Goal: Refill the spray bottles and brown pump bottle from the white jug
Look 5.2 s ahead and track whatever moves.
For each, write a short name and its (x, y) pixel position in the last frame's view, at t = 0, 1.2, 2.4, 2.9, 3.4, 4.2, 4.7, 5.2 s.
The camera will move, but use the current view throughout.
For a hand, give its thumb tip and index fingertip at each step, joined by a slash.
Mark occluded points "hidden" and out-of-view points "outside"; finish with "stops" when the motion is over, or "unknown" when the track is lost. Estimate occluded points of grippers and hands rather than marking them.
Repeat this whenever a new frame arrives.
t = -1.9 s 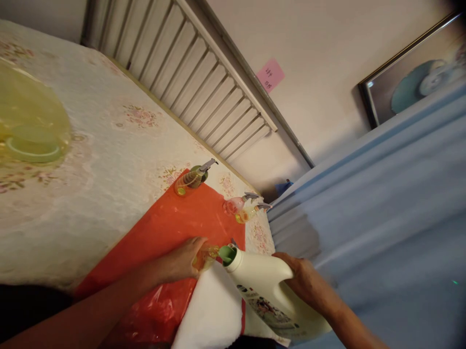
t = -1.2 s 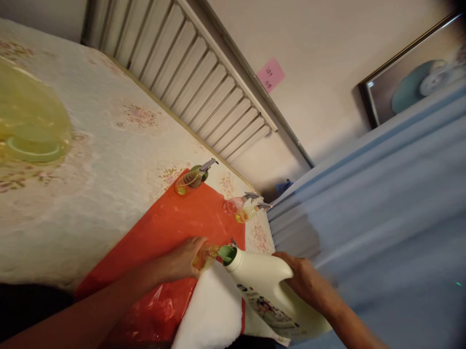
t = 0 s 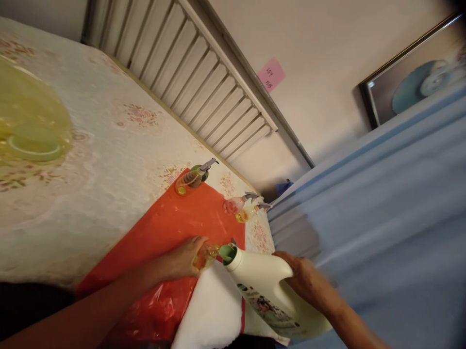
white detergent jug with green spout: (272, 292) (271, 292) (272, 292) (273, 292) (273, 292) (258, 257) (218, 207) (190, 209)
right hand: (287, 275)/(274, 271) (286, 274)/(273, 269) (287, 274)/(276, 271) (289, 274)/(276, 270) (286, 274)/(274, 271) (277, 249)/(277, 248) (239, 205)/(237, 199) (214, 205)/(212, 197)

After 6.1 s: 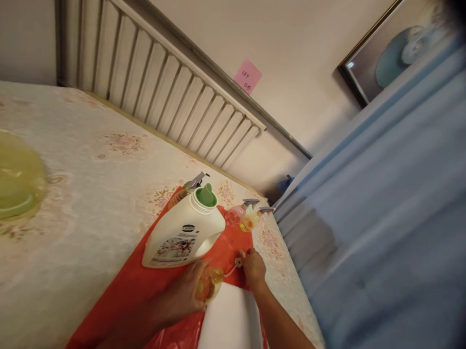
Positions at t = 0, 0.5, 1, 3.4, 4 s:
grey trigger spray head with tube: (241, 261) (242, 264) hidden (222, 276) (223, 271)
left hand: (202, 306)/(209, 262) (203, 305)/(210, 261) (205, 305)/(213, 263) (205, 307)/(214, 270) (212, 298)/(215, 264)
right hand: (242, 251)/(243, 254) (242, 272)/(242, 254) unknown

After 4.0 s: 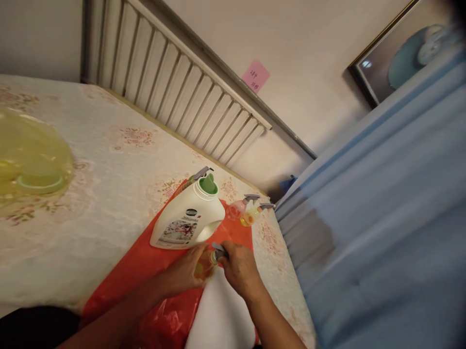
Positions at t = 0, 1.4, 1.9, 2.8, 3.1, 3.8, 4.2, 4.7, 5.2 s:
clear yellow spray bottle: (205, 266) (213, 272) (209, 271) (213, 272) (213, 275) (212, 273) (211, 273) (206, 271) (210, 272)
grey trigger spray head with tube: (220, 251) (225, 253) (221, 256) (231, 261) (231, 262) (220, 252) (219, 249) (220, 246) (227, 251)
left hand: (210, 276)/(214, 248) (221, 258)/(220, 253) (217, 258)/(214, 245) (217, 260)/(218, 245) (218, 263)/(220, 251) (219, 263)/(218, 260) (217, 263)/(216, 255) (213, 260)/(214, 248) (216, 260)/(216, 247)
right hand: (224, 257)/(222, 257) (230, 263)/(222, 253) (221, 257)/(216, 246) (230, 260)/(219, 257) (230, 260)/(221, 261) (226, 256)/(224, 255) (223, 257)/(224, 257) (224, 257)/(222, 255) (228, 269)/(222, 249)

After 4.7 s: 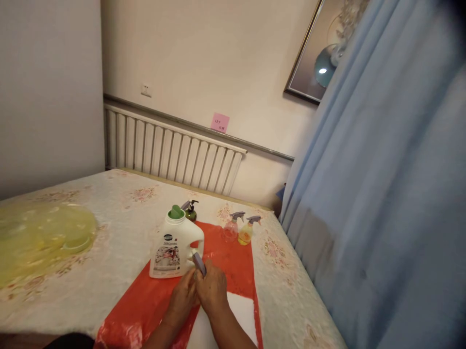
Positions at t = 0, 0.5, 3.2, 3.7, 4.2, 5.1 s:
grey trigger spray head with tube: (199, 263) (197, 262) (197, 273) (196, 267) (198, 262) (200, 265)
right hand: (203, 271)/(202, 270) (199, 279)/(191, 261) (205, 267)/(198, 269) (200, 270)/(204, 273) (200, 270)/(201, 268) (199, 278)/(195, 273)

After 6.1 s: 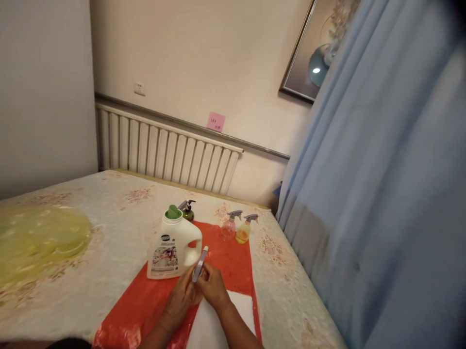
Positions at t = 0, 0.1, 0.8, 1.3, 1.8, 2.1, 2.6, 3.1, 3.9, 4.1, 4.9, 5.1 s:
clear yellow spray bottle: (194, 292) (195, 292) (191, 293) (193, 293) (193, 293) (193, 293) (192, 292) (207, 274) (249, 251) (247, 245) (245, 245) (243, 246)
grey trigger spray head with tube: (199, 265) (200, 265) (200, 265) (200, 265) (201, 265) (202, 265) (202, 264) (227, 253) (263, 236) (258, 230) (254, 229) (254, 231)
left hand: (194, 280)/(197, 264) (193, 279)/(196, 264) (194, 281)/(198, 265) (194, 279)/(198, 266) (194, 280)/(197, 269) (193, 280)/(197, 269) (173, 288)/(175, 274) (150, 296)/(154, 293) (146, 304)/(150, 293) (142, 307)/(145, 296) (142, 307)/(147, 295) (144, 305)/(149, 294)
right hand: (198, 277)/(196, 276) (199, 278)/(195, 276) (197, 277)/(197, 275) (198, 279)/(196, 278) (198, 278)/(197, 280) (198, 277)/(196, 279) (194, 279)/(195, 275) (218, 259)/(220, 266) (255, 241)/(257, 248) (251, 235)/(252, 239) stops

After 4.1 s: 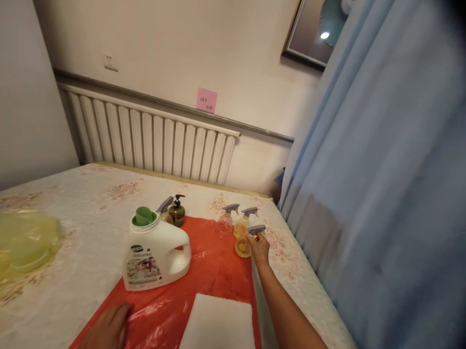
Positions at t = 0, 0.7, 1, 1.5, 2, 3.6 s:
clear yellow spray bottle: (243, 247) (241, 246) (239, 248) (235, 252) stops
grey trigger spray head with tube: (256, 230) (252, 228) (251, 230) (249, 233) stops
right hand: (248, 234)/(250, 237) (246, 230)/(247, 235) (248, 233)/(250, 235) (240, 252)/(239, 252) (207, 261)/(205, 258) (173, 246)/(173, 241)

